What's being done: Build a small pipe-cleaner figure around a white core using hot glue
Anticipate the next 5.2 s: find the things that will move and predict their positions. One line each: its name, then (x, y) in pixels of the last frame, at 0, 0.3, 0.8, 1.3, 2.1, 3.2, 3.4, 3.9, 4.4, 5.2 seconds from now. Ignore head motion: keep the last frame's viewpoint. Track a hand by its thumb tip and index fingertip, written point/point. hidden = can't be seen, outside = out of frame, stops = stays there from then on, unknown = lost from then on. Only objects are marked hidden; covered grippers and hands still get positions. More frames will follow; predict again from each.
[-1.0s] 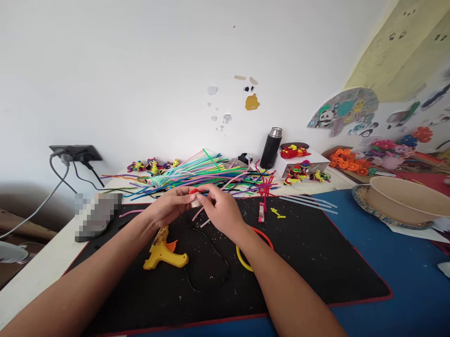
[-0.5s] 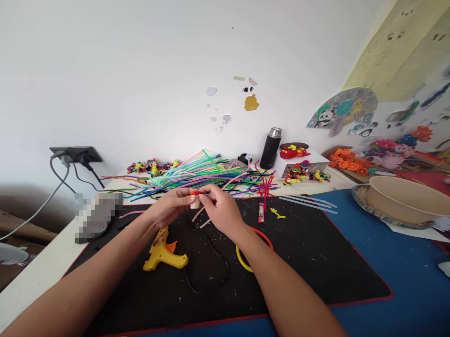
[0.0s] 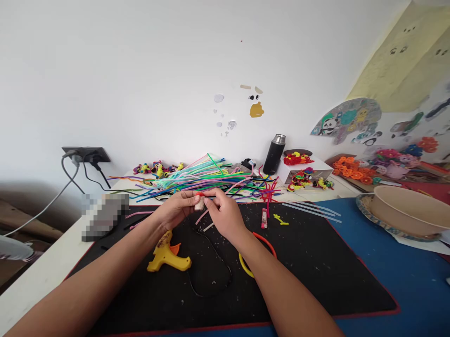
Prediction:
left hand: (203, 197)/(200, 204) (202, 194)/(199, 202) (201, 193)/(198, 201) (201, 195)/(199, 200) (203, 196)/(201, 201) (209, 201)/(203, 196) (209, 200)/(203, 197) (205, 199)/(201, 195) (208, 200)/(208, 193) (203, 195)/(200, 197)

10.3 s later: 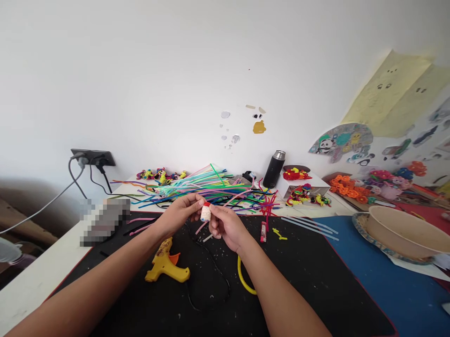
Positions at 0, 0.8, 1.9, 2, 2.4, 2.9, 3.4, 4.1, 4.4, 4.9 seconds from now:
white core wrapped with red pipe cleaner: (205, 212) (210, 209) (197, 201) (197, 201) (202, 205) (203, 207) (204, 208) (204, 205) (203, 202) (202, 201)
left hand: (206, 200)/(205, 208) (209, 203)/(206, 204) (207, 202)/(203, 199) (206, 202)/(204, 196) (204, 207)/(209, 195) (208, 210)/(212, 202) (208, 211)/(211, 200) (208, 208)/(207, 198) (207, 205)/(204, 195) (207, 203)/(200, 198)
right hand: (210, 204)/(210, 218) (214, 200)/(212, 213) (211, 203)/(208, 205) (212, 202)/(209, 206) (211, 203)/(210, 213) (208, 207)/(210, 214) (209, 206)/(212, 215) stops

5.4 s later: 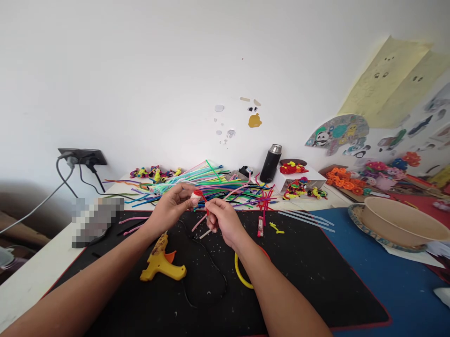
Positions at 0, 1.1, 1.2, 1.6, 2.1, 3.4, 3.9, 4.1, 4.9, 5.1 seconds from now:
white core wrapped with red pipe cleaner: (196, 197) (198, 201) (197, 202) (197, 202) (197, 202) (200, 203) stops
left hand: (201, 198)/(197, 192) (201, 204)/(199, 199) (201, 205)/(199, 201) (204, 204)/(198, 200) (202, 201)/(197, 196) (204, 203)/(203, 193) (208, 207)/(206, 205) (207, 209)/(204, 205) (205, 208)/(203, 197) (205, 208)/(204, 201)

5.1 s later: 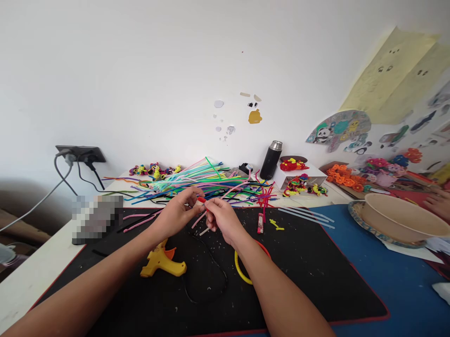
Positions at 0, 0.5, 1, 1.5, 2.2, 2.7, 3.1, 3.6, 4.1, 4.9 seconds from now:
white core wrapped with red pipe cleaner: (200, 202) (199, 202) (201, 204) (202, 203) (202, 205) (202, 207) (199, 201) (201, 203) (202, 203) (189, 191)
left hand: (205, 205)/(204, 198) (206, 205)/(202, 201) (205, 205)/(204, 202) (205, 201)/(207, 198) (207, 207)/(206, 201) (207, 210)/(204, 206) (204, 203)/(198, 199) (205, 206)/(201, 200) (207, 206)/(201, 201) (194, 192)/(189, 188)
right hand: (204, 202)/(207, 209) (203, 202)/(207, 209) (204, 200)/(207, 209) (207, 198)/(209, 207) (206, 202)/(208, 208) (205, 202)/(208, 208) (208, 195)/(206, 205) (210, 193)/(212, 202) (206, 195)/(210, 204) (183, 221)/(189, 220)

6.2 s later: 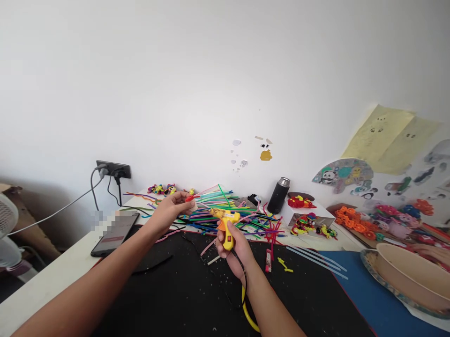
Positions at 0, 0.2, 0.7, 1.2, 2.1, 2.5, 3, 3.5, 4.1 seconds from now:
white core wrapped with red pipe cleaner: (191, 202) (193, 206) (198, 213) (201, 215) stops
left hand: (198, 202)/(192, 201) (200, 206)/(193, 206) (206, 215)/(200, 211) (208, 217)/(202, 215) stops
right hand: (228, 221)/(218, 224) (217, 226)/(212, 234) (217, 226)/(213, 239) stops

